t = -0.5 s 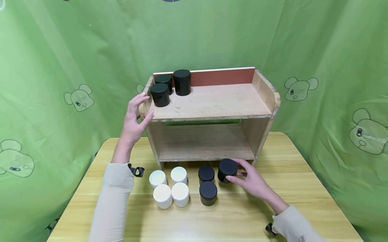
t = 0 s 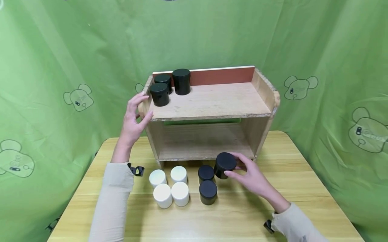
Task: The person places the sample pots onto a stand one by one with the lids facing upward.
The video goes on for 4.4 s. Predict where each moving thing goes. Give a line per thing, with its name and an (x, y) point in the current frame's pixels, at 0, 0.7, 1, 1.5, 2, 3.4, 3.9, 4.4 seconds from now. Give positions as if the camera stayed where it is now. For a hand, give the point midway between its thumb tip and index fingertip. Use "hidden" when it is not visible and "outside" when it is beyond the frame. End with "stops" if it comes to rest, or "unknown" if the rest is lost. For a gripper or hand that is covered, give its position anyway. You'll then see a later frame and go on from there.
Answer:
black sample pot: (225, 165) (227, 149) (224, 144) (212, 125) (195, 104) (181, 90) stops
right hand: (235, 162) (238, 146) (236, 142) (224, 123) (207, 100) (191, 84) stops

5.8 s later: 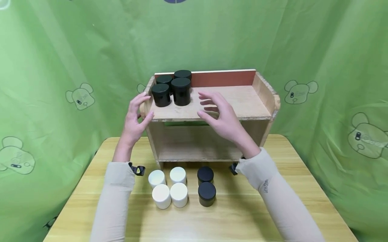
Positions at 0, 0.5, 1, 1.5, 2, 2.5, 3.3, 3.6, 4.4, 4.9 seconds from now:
black sample pot: (207, 194) (207, 194) (207, 194) (207, 194) (207, 194) (206, 195) (208, 196) (208, 193) (210, 180) (212, 164)
right hand: (208, 103) (211, 135) (215, 163) (220, 181) (219, 187) (216, 190) (217, 191) (217, 186) (219, 174) (222, 158)

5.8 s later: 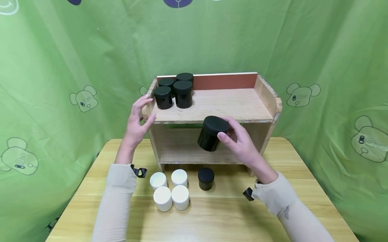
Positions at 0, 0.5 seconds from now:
black sample pot: (213, 133) (216, 108)
right hand: (225, 126) (229, 101)

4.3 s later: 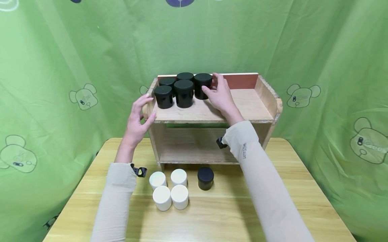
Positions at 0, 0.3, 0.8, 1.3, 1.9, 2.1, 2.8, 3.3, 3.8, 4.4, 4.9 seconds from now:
right hand: (217, 81) (219, 81) (210, 98) (203, 130) (207, 165) (211, 171) (218, 175) (212, 177) (209, 176) (210, 176) (210, 171)

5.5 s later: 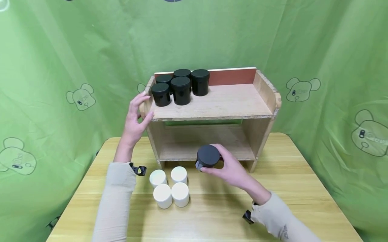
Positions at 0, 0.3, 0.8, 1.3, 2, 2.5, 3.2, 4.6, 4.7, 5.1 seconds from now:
black sample pot: (207, 158) (210, 149) (213, 132) (211, 109) (204, 85) (203, 88) (202, 91) stops
right hand: (212, 158) (214, 149) (217, 133) (217, 109) (210, 85) (210, 87) (210, 89) (209, 90) (209, 89) (214, 86)

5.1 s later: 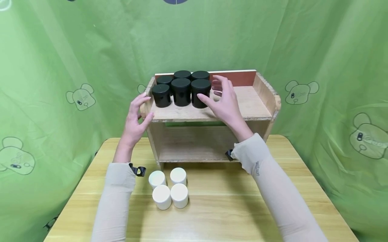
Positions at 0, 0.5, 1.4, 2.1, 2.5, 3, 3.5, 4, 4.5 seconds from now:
white sample pot: (179, 196) (179, 196) (179, 196) (180, 195) (180, 197) (182, 187) (194, 162) (209, 138) (223, 106)
right hand: (215, 87) (210, 115) (194, 181) (188, 192) (188, 192) (191, 182) (203, 158) (219, 135) (234, 103)

